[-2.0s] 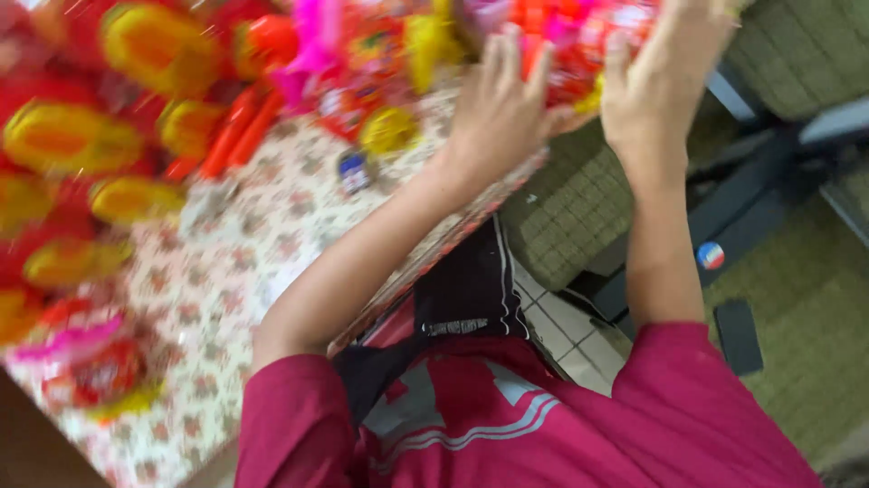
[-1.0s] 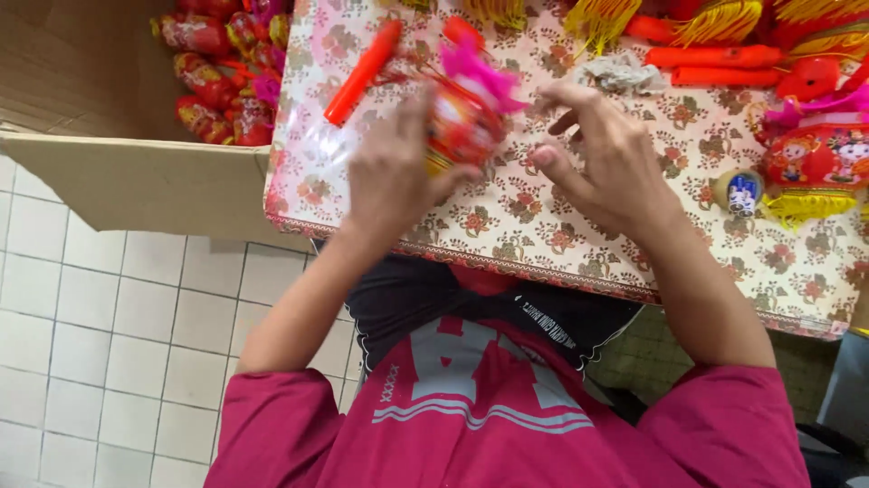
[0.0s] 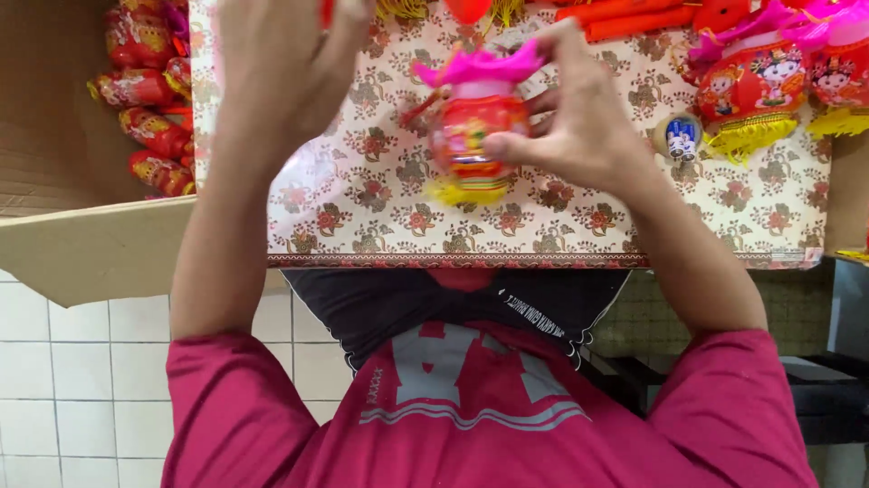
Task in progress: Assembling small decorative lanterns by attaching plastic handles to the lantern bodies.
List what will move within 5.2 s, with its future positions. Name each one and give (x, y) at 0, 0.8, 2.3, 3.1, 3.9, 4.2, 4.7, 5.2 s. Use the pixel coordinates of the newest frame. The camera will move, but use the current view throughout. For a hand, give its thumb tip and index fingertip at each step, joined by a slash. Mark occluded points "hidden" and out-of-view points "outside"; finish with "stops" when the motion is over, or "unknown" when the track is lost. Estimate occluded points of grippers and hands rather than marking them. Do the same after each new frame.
red lantern with pink top and yellow fringe: (478, 131) (456, 157) stops
orange-red plastic handle tube: (327, 14) (466, 94) (468, 106) (469, 118) (419, 46) (429, 81) (475, 119) (481, 122)
small orange-red handle cap on a cord: hidden (531, 103) (545, 116) (539, 119) (552, 80) (517, 155) stops
blue and white AA battery: (675, 138) (675, 138) (675, 138) (675, 138) (675, 138) (675, 138) (675, 130) (640, 119)
left hand: outside/(329, 13) (484, 88)/(478, 78) (491, 133)/(455, 96) (498, 155)/(462, 99) (413, 58)/(443, 12) (428, 93)/(432, 87) (485, 120)/(498, 101) (474, 142)/(489, 84)
right hand: (484, 140)/(527, 70) (518, 112)/(522, 92) (529, 129)/(535, 103) (521, 133)/(522, 98) (536, 79)/(539, 63) (517, 119)/(525, 100) (648, 146)/(679, 121) (657, 137)/(697, 131)

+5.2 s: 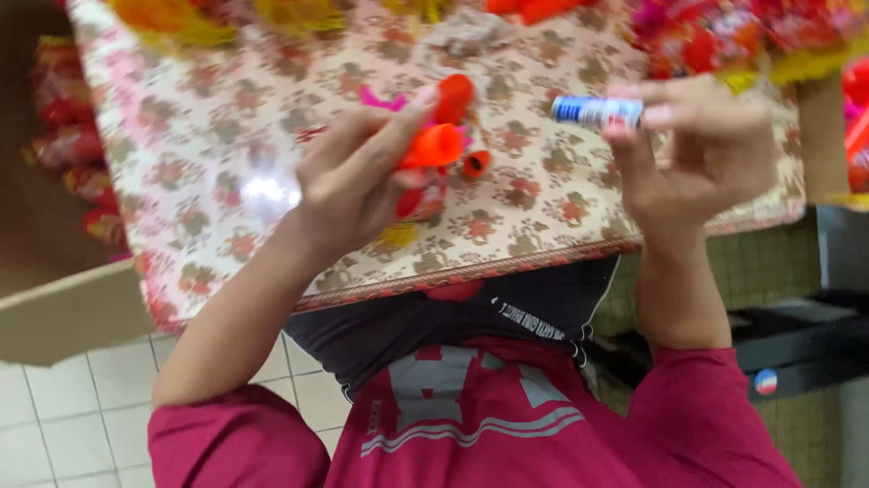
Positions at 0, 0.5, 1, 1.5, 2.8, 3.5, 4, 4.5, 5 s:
orange-red plastic handle tube: (418, 149) (402, 141) (424, 163) (435, 154) (413, 129) (341, 71) (408, 98) (415, 125) (417, 132)
small orange-red handle cap on a cord: (475, 164) (475, 164) (475, 164) (475, 164) hidden (475, 167) (487, 54) (478, 117) (477, 128)
blue and white AA battery: (596, 111) (489, 140) (450, 178) hidden hidden hidden hidden hidden hidden
blue and white AA battery: (649, 107) (649, 107) (649, 107) (649, 107) (463, 137) (349, 23) (440, 86) hidden hidden
left hand: (416, 171)/(419, 104) (420, 158)/(426, 104) (419, 162)/(444, 140) (433, 164)/(440, 136) (426, 136)/(433, 112) (370, 67)/(335, 18) (392, 100)/(409, 63) (426, 134)/(417, 110) (438, 147)/(432, 128)
right hand: (617, 130)/(660, 117) (497, 156)/(543, 151) (452, 194)/(457, 182) (567, 142)/(559, 140) (458, 156)/(478, 141) (486, 178)/(492, 155) (478, 79)/(485, 30) (470, 121)/(479, 106) (482, 137)/(472, 109)

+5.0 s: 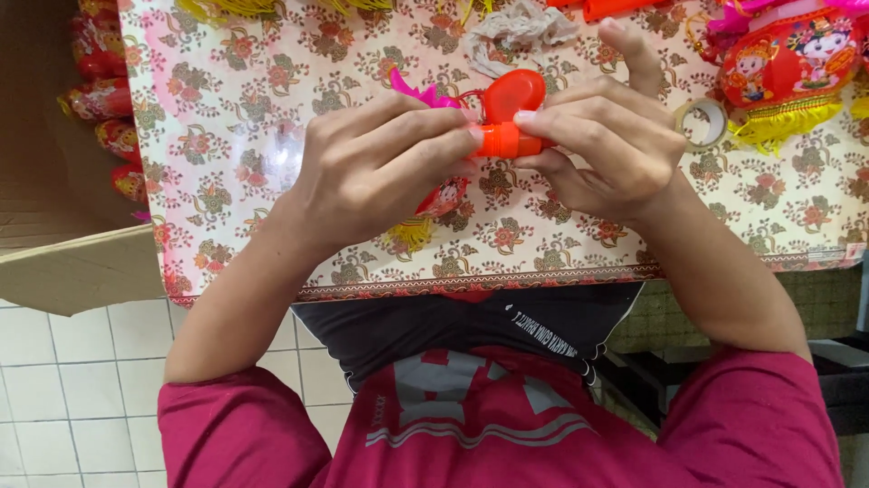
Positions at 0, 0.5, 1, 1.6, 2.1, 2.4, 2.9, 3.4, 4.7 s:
orange-red plastic handle tube: (455, 140) (463, 122) (441, 137) (458, 141) (462, 136) (456, 138) (467, 117) (473, 128) (464, 132)
small orange-red handle cap on a cord: (519, 140) (548, 115) (528, 143) (537, 139) (549, 138) (551, 137) (556, 119) (558, 125) (537, 132)
left hand: (476, 161)/(471, 138) (460, 139)/(455, 96) (443, 120)/(452, 125) (444, 133)/(453, 92) (451, 146)/(457, 76) (438, 123)/(445, 70) (444, 132)/(455, 61) (459, 133)/(447, 112) (475, 154)/(464, 113)
right hand: (524, 151)/(517, 119) (539, 132)/(545, 98) (526, 154)/(526, 153) (530, 157)/(538, 124) (539, 163)/(557, 131) (544, 157)/(558, 125) (552, 145)/(567, 115) (555, 150)/(566, 107) (529, 142)/(545, 137)

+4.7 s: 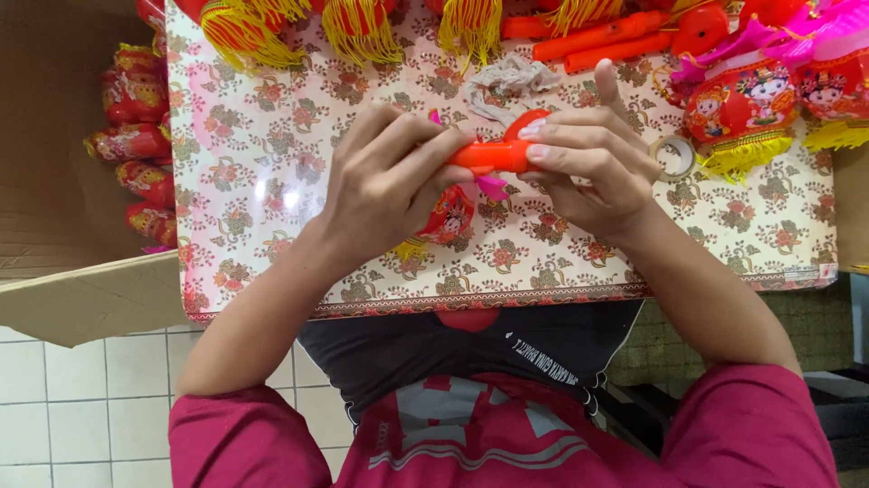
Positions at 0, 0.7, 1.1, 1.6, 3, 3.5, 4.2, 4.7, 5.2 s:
orange-red plastic handle tube: (464, 156) (476, 159) (425, 102) (419, 108) (465, 166) (467, 183) (462, 158) stops
small orange-red handle cap on a cord: (527, 156) (544, 152) (479, 67) (486, 69) (536, 159) (524, 179) (531, 154) (532, 161) (528, 165)
left hand: (474, 172)/(465, 139) (480, 170)/(477, 132) (425, 111)/(428, 120) (428, 116)/(422, 130) (473, 159)/(488, 140) (468, 206)/(470, 161) (463, 176)/(455, 147) (467, 177)/(450, 141) (475, 181)/(457, 140)
right hand: (520, 166)/(533, 161) (534, 183)/(553, 133) (564, 120)/(548, 64) (546, 130)/(536, 62) (519, 181)/(525, 154) (510, 198)/(518, 159) (512, 178)/(525, 131) (512, 187)/(527, 138) (503, 192)/(520, 140)

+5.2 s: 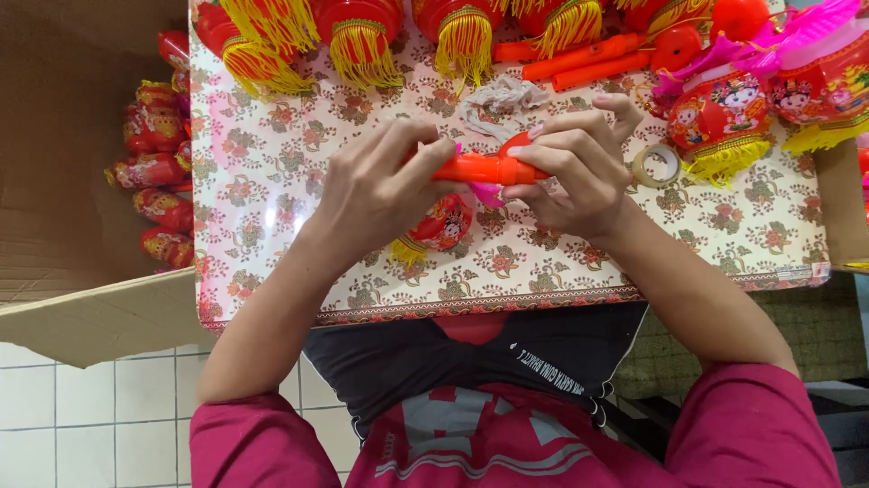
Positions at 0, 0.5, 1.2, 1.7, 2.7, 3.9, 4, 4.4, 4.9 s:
orange-red plastic handle tube: (455, 168) (452, 176) (455, 158) (474, 171) (464, 177) (424, 166) (429, 170) (437, 161) (403, 120)
small orange-red handle cap on a cord: (520, 171) (516, 172) (517, 187) (517, 195) stops
blue and white AA battery: hidden hidden hidden hidden hidden (730, 159) (703, 171) (668, 163) (669, 162)
blue and white AA battery: hidden hidden (505, 153) (538, 161) (661, 160) stops
left hand: (472, 186)/(454, 150) (475, 201)/(448, 157) (471, 178)/(446, 148) (480, 181)/(463, 162) (482, 184)/(472, 157) (427, 183)/(411, 151) (432, 186)/(415, 157) (435, 180)/(432, 145) (422, 153)/(399, 126)
right hand: (495, 192)/(510, 146) (493, 188)/(506, 143) (499, 144)/(502, 106) (544, 171)/(534, 144) (617, 177)/(603, 134) (744, 162)/(729, 153) (723, 171)/(708, 159) (660, 171)/(684, 160) (541, 173)/(531, 155)

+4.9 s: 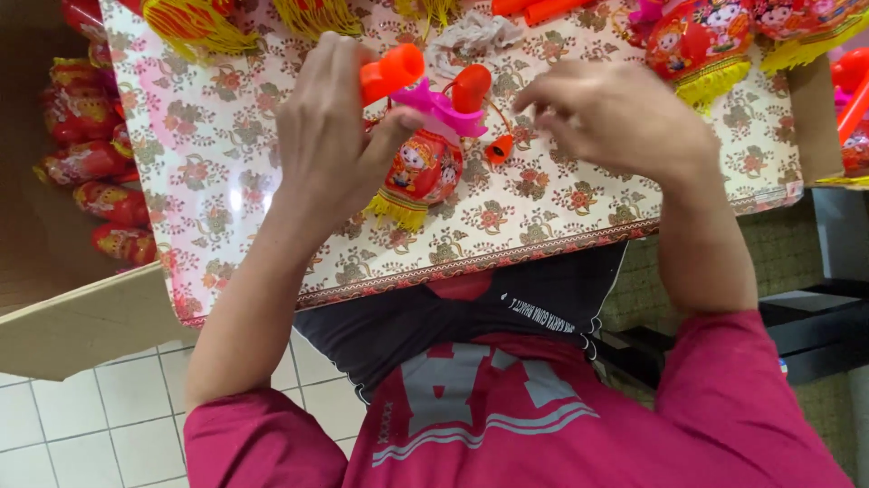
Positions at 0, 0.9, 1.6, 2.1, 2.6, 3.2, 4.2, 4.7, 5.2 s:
orange-red plastic handle tube: (380, 77) (425, 102) (437, 124) (433, 122) (443, 128) (433, 152) (442, 93) (441, 108) (452, 115)
small orange-red handle cap on a cord: (498, 149) (497, 85) (495, 114) (499, 111) (502, 118) (486, 146) (529, 97) (527, 106) (533, 102)
left hand: (407, 113)/(374, 85) (435, 107)/(439, 80) (454, 130)/(466, 97) (460, 136)/(469, 96) (465, 139)/(463, 93) (449, 145)/(443, 146) (413, 93)/(410, 66) (425, 109)/(421, 71) (456, 133)/(446, 91)
right hand: (528, 124)/(516, 106) (491, 92)/(490, 73) (488, 124)/(487, 102) (486, 128)/(486, 93) (487, 134)/(488, 105) (479, 161)/(475, 160) (520, 114)/(527, 95) (517, 113)/(522, 111) (516, 129)/(518, 89)

